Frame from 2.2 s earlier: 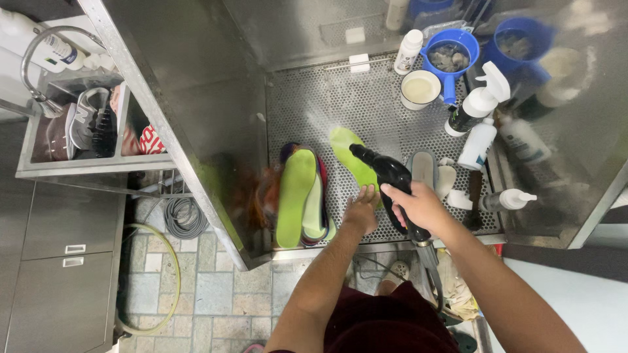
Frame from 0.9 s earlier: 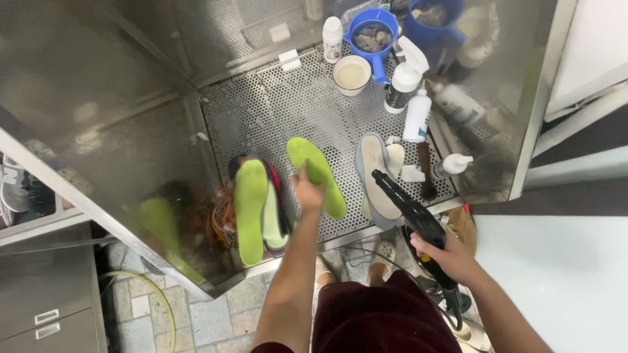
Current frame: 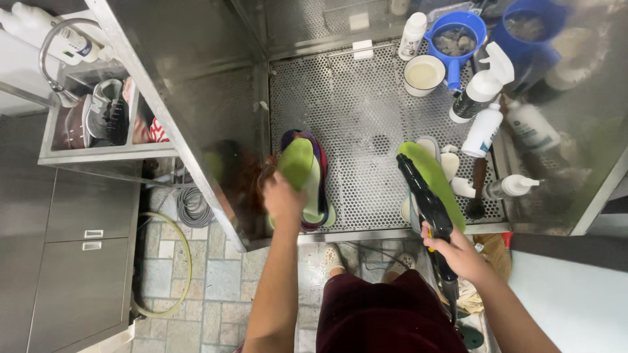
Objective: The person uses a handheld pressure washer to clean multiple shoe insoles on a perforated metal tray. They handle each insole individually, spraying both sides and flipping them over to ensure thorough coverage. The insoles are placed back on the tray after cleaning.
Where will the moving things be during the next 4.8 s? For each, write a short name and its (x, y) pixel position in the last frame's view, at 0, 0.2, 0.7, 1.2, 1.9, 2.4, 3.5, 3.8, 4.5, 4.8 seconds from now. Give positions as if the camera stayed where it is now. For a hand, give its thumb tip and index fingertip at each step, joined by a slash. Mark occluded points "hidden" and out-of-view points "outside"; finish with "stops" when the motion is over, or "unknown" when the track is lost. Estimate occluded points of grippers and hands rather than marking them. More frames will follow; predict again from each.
black pressure washer gun: (432, 208) (428, 204) (423, 204) (401, 173) (398, 168) (386, 171) (419, 184) (450, 208) (420, 210) (399, 199)
lime green insole: (293, 172) (306, 158) (360, 154) (362, 155) (360, 156) (356, 150) (354, 150) (360, 157) (357, 164) (353, 166)
left hand: (305, 190)/(277, 175) (325, 166)/(303, 149) (372, 208)/(371, 185) (367, 206)/(374, 182) (364, 208)/(374, 185) (365, 209)/(373, 183) (368, 180)/(375, 161) (364, 163)/(372, 156) (377, 208)/(372, 186) (369, 216)/(372, 191)
right hand: (430, 240)/(423, 225) (429, 230)/(419, 218) (418, 223)/(426, 240) (393, 187)/(402, 202) (391, 182)/(400, 198) (379, 184)/(389, 200) (411, 206)/(414, 215) (438, 244)/(439, 229) (413, 230)/(420, 242) (393, 213)/(404, 226)

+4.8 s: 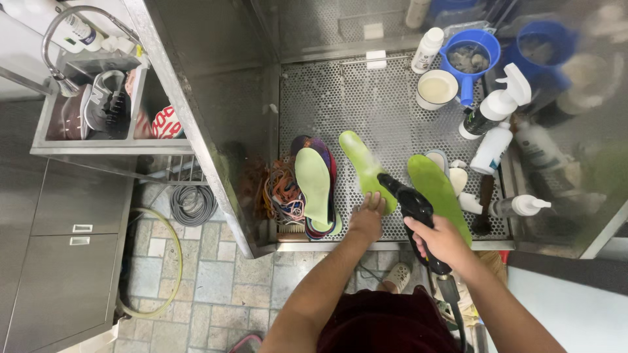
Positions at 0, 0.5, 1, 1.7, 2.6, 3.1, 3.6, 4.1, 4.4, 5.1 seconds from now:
black pressure washer gun: (414, 206) (413, 190) (409, 199) (404, 199) (422, 121) hidden hidden hidden hidden hidden
lime green insole: (366, 171) (369, 170) (368, 167) (367, 166) (396, 164) hidden hidden hidden hidden hidden
gray sneaker with black sole: (106, 101) (106, 101) (106, 101) (106, 101) (106, 101) (106, 101) (106, 101) (140, 95) (123, 88) (99, 90)
gray sneaker with black sole: hidden hidden hidden hidden hidden (81, 102) (81, 102) (81, 102) (133, 112) (70, 77)
left hand: (377, 221)/(382, 197) (375, 220)/(385, 197) (378, 219)/(384, 195) (378, 221)/(384, 195) (263, 301)/(264, 295) (182, 264)/(185, 260) (130, 151)/(129, 148) (160, 125)/(152, 133) (144, 120)/(130, 107) (122, 122)/(104, 106)
right hand: (407, 219)/(417, 234) (405, 206)/(413, 223) (402, 213)/(413, 228) (398, 214)/(409, 229) (421, 143)/(443, 142) (359, 198)/(375, 204) (286, 227)/(295, 235) (168, 136)/(181, 135) (177, 139)/(208, 126) (155, 138)/(168, 112)

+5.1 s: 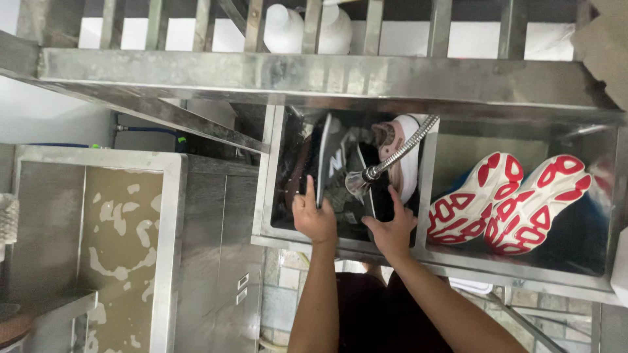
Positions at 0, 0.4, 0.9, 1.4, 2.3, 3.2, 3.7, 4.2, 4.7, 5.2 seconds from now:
gray sneaker with black sole: (329, 162) (349, 160) (363, 146) (344, 159) (334, 157) (346, 200) stops
gray sneaker with black sole: (371, 178) (402, 160) (402, 156) (434, 162) (439, 155) (440, 175) (431, 185) (446, 198) (443, 201) (481, 243)
pink sneaker with brown sole: (297, 167) (297, 167) (327, 159) (301, 181) stops
sneaker with red and white sole: (475, 199) (475, 199) (475, 199) (475, 199) (475, 199) (465, 198) (478, 209) (517, 235) stops
sneaker with red and white sole: (537, 205) (537, 205) (537, 205) (537, 205) (537, 205) (537, 205) (534, 204) (555, 217) (560, 213) (576, 245)
left hand: (319, 195)/(307, 174) (361, 208)/(355, 190) (368, 187)/(362, 156) (348, 198)/(338, 183) (353, 187)/(326, 154) (422, 224)/(438, 199) (424, 231)/(435, 211) (416, 232)/(430, 216) (424, 243)/(425, 214) (462, 324)/(464, 311)
right hand: (364, 222)/(390, 188) (388, 204)/(424, 172) (381, 207)/(417, 173) (412, 220)/(452, 183) (425, 171)/(442, 157) (433, 219)/(460, 210) (474, 225)/(487, 213) (482, 233)/(492, 220) (494, 231)/(511, 215) outside

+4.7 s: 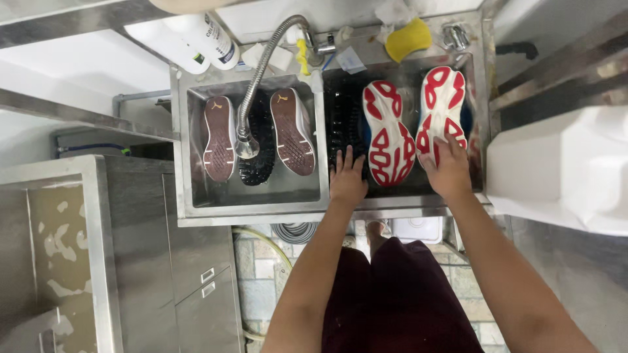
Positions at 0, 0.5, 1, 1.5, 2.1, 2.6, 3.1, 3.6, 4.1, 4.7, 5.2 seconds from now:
black pressure washer gun: hidden hidden (604, 130) (604, 130) outside outside outside outside outside outside outside
lime green insole: hidden hidden (534, 153) (534, 153) (563, 179) outside outside stops
pale green insole with blue heel: hidden hidden (503, 192) (503, 192) (503, 192) (503, 192) (503, 190) (583, 133) (537, 143) (544, 143) (551, 144)
gray sneaker with black sole: (344, 129) (520, 161) stops
sneaker with red and white sole: (442, 116) (441, 138) (441, 138) hidden hidden hidden hidden hidden hidden hidden hidden
left hand: (365, 182)/(362, 155) (392, 244)/(393, 232) outside outside (617, 211)/(598, 188) outside (595, 233)/(562, 227) outside (601, 222)/(599, 193) (604, 228)/(606, 194) (607, 233)/(615, 195)
right hand: (421, 156)/(434, 137) (439, 286)/(440, 277) (499, 340)/(499, 333) outside outside outside outside outside outside outside outside

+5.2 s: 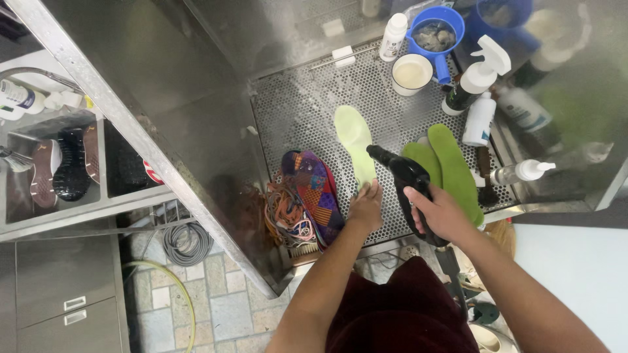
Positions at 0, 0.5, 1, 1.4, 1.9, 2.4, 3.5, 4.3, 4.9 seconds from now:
black pressure washer gun: (407, 174) (408, 160) (414, 158) (417, 170) (449, 196) (467, 215) (403, 177) (400, 178) (451, 195)
pale green insole with blue heel: (356, 147) (356, 147) (357, 148) (357, 147) (353, 148) (370, 142) (360, 170) (358, 170) (368, 171)
left hand: (376, 218)/(379, 184) (375, 218)/(380, 186) (375, 221)/(380, 186) (378, 221)/(381, 187) (367, 159)/(375, 148) (364, 129)/(353, 128) (377, 216)/(377, 189) (377, 217)/(378, 189) (371, 193)/(359, 175)
right hand: (407, 190)/(413, 205) (408, 176)/(412, 189) (413, 171)/(418, 186) (415, 183)/(424, 197) (451, 219)/(442, 218) (471, 247)/(460, 240) (404, 196)/(411, 207) (400, 193)/(410, 206) (450, 218)/(443, 218)

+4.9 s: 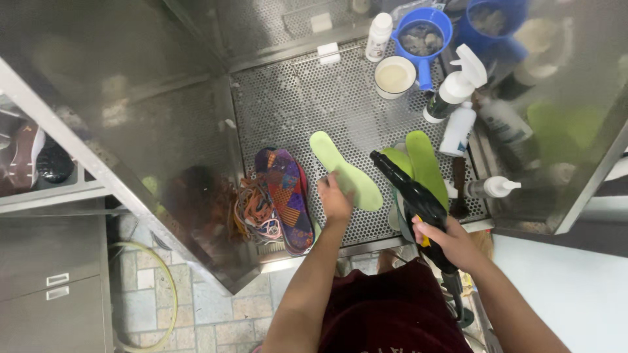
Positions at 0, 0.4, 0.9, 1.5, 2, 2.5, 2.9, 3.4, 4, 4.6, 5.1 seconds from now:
black pressure washer gun: (422, 203) (476, 222) (423, 203) (422, 199) (406, 203) (408, 182) (404, 190) (440, 209) (411, 212) (383, 191) (409, 186)
pale green insole with blue heel: (345, 172) (383, 161) (429, 182) stops
multicolored patchwork insole: (287, 199) (287, 199) (285, 188) (338, 160) (351, 164) (351, 167) (351, 166) (344, 156) (333, 168) (337, 173) (341, 170)
left hand: (350, 193)/(339, 175) (389, 180)/(392, 171) (314, 217)/(286, 201) (357, 180)/(319, 167) (369, 209)/(359, 183) (372, 208)/(359, 183) (372, 208)/(359, 183) (359, 159)/(362, 150) (356, 203)/(337, 178) (367, 219)/(364, 198) (372, 209)/(361, 194)
right hand: (420, 225)/(415, 225) (474, 255)/(460, 242) (423, 229)/(419, 228) (421, 221)/(415, 221) (404, 218)/(411, 230) (406, 201)/(413, 216) (401, 209)/(407, 221) (438, 242)/(433, 233) (407, 232)/(413, 239) (381, 213)/(395, 227) (408, 209)/(404, 205)

